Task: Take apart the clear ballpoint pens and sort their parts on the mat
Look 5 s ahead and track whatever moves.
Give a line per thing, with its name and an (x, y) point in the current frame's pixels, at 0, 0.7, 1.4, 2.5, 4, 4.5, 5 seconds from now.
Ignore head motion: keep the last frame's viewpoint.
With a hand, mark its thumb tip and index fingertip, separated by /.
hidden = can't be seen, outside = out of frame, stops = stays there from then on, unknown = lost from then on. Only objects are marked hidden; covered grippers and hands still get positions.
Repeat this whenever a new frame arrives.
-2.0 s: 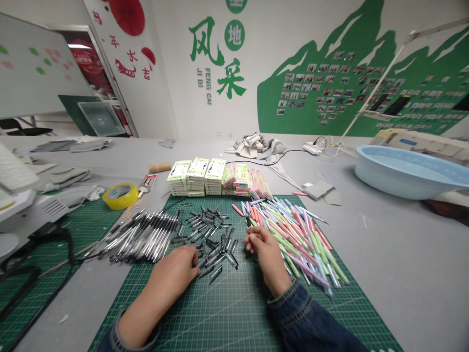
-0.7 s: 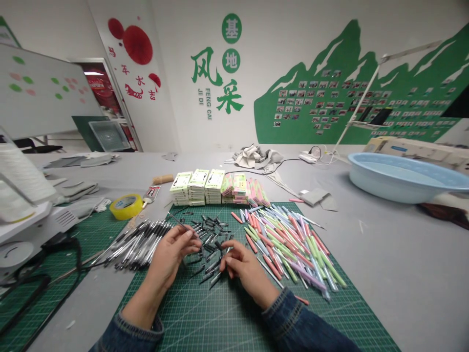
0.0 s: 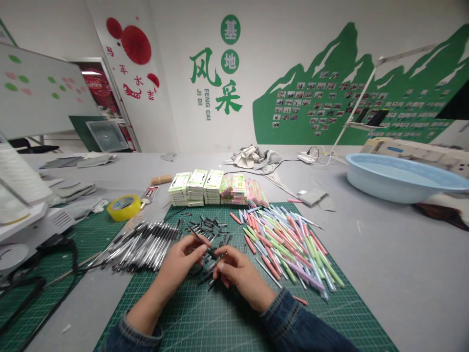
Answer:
clear ballpoint pen with black grip: (214, 256) (241, 245) (239, 244) (253, 237) (246, 242) stops
pile of black pen caps: (210, 240) (210, 240) (210, 240) (210, 240) (211, 236) (207, 232) (205, 229)
left hand: (206, 246)/(208, 244) (208, 247)/(210, 248) (217, 246)/(218, 249) (223, 237)/(226, 238) (216, 261)/(216, 237) (215, 248)/(210, 227) (217, 252)/(214, 231)
right hand: (218, 265)/(215, 258) (239, 241)/(235, 240) (238, 240)/(235, 240) (251, 233)/(249, 232) (243, 237)/(241, 238) stops

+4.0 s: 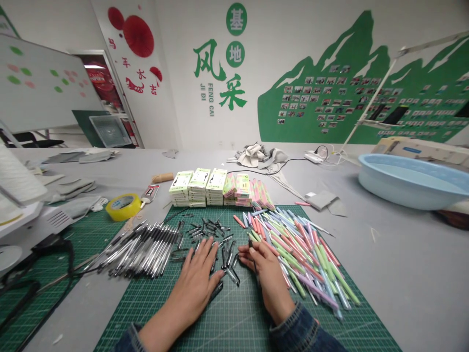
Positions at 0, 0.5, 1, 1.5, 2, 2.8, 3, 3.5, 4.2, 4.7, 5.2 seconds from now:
clear ballpoint pen with black grip: (252, 251) (251, 253) (253, 250) (267, 242) stops
pile of black pen caps: (215, 249) (210, 244) (207, 240) (209, 242) (209, 243) (208, 236) (213, 242) (215, 245) (215, 253) stops
left hand: (218, 270)/(219, 243) (217, 255)/(213, 232) (220, 260)/(216, 237) (254, 319)/(267, 299) (253, 339)/(258, 287) (230, 272)/(230, 242) (220, 259)/(215, 234) (216, 253)/(211, 231) (215, 236)/(216, 221) (214, 247)/(216, 232) unknown
right hand: (249, 247)/(247, 247) (247, 246)/(245, 248) (250, 245)/(248, 246) (266, 239)/(263, 239) stops

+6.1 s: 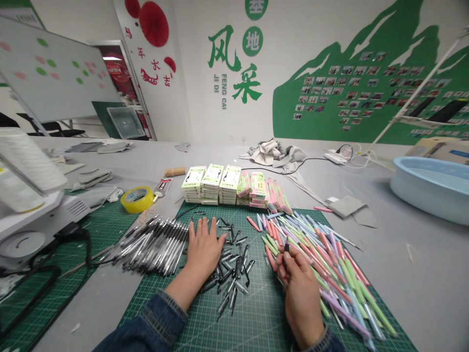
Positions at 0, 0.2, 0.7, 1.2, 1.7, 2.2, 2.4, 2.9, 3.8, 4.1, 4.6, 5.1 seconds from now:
clear ballpoint pen with black grip: (286, 255) (285, 253) (285, 255) (282, 256) (282, 257) (282, 256) (284, 257) (284, 257) (278, 258) (278, 257) (266, 264) (250, 272)
pile of black pen caps: (229, 262) (233, 258) (230, 253) (227, 256) (221, 254) (220, 257) (231, 254) stops
left hand: (225, 235)/(215, 219) (231, 247)/(222, 226) (235, 264)/(224, 238) (231, 272)/(219, 245) (263, 330)/(262, 282) outside/(279, 299) unknown
right hand: (284, 252)/(281, 250) (283, 252)/(280, 251) (283, 253)/(281, 252) (280, 255)/(278, 253) (280, 255)/(278, 255) (282, 255)/(279, 255) (282, 254)/(279, 254) (283, 253)/(280, 255) (277, 255)/(271, 254) (277, 255)/(272, 255) (263, 263)/(257, 258) (252, 275)/(243, 267)

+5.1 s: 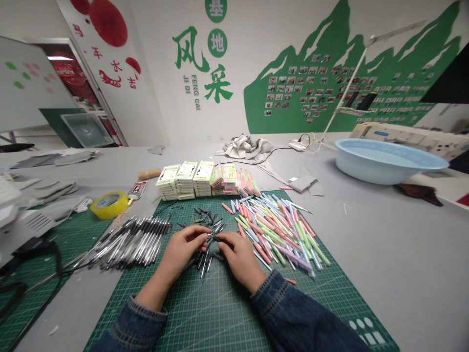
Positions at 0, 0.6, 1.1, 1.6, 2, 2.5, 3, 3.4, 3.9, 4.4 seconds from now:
clear ballpoint pen with black grip: (219, 242) (219, 244) (222, 243) (220, 253) (253, 251) (245, 228) (226, 238) (223, 242) (221, 245) (242, 227)
left hand: (208, 235)/(210, 232) (207, 236)/(209, 228) (213, 236)/(212, 236) (211, 240)/(209, 242) (205, 231)/(207, 229) (218, 259)/(217, 257) (208, 231)/(208, 223) (208, 231)/(207, 225) (213, 236)/(210, 229) (222, 244)/(218, 245)
right hand: (221, 244)/(214, 239) (219, 243)/(215, 248) (220, 241)/(217, 247) (218, 247)/(216, 258) (236, 232)/(237, 233) (238, 230)/(238, 232) (224, 241)/(218, 237) (219, 247)/(213, 244) (217, 245)/(216, 247) (239, 224)/(235, 216)

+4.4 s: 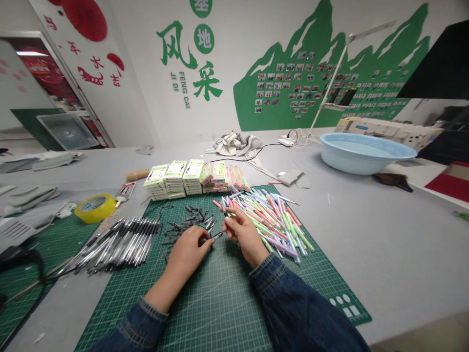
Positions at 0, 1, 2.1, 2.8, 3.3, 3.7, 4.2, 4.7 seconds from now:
clear ballpoint pen with black grip: (230, 221) (211, 230) (205, 235) (203, 237) (206, 237) (215, 240) (213, 241) (211, 248)
left hand: (212, 239)/(208, 240) (198, 231)/(196, 231) (194, 227)/(193, 221) (196, 228)/(196, 222) (201, 232)/(201, 226) (183, 224)/(185, 219) (192, 254)/(189, 255) (188, 249)/(186, 253)
right hand: (226, 218)/(223, 211) (213, 233)/(209, 225) (206, 242)/(203, 232) (204, 242)/(200, 232) (206, 241)/(203, 234) (212, 232)/(212, 226) (215, 246)/(215, 235) (210, 255)/(213, 244)

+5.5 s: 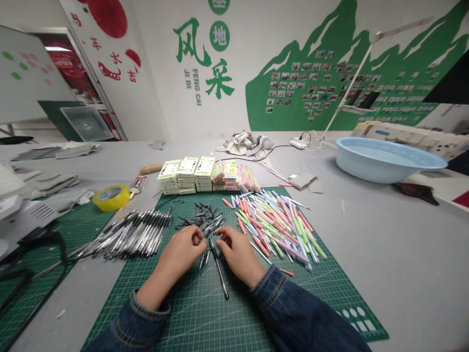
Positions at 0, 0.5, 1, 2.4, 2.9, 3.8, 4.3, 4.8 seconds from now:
clear ballpoint pen with black grip: hidden hidden hidden (215, 248) (218, 250) (235, 252) (230, 252) (222, 251)
left hand: (203, 241)/(203, 241) (213, 237)/(213, 239) (164, 228)/(157, 230) (220, 248)/(217, 250) (223, 247)/(219, 249) (168, 231)/(164, 235) (188, 228)/(185, 232) (197, 231)/(194, 236)
right hand: (219, 241)/(216, 235) (217, 236)/(219, 235) (221, 233)/(223, 234) (235, 222)/(234, 215) (228, 228)/(228, 220) (230, 232)/(229, 219) (225, 239)/(226, 218) (218, 248)/(215, 239)

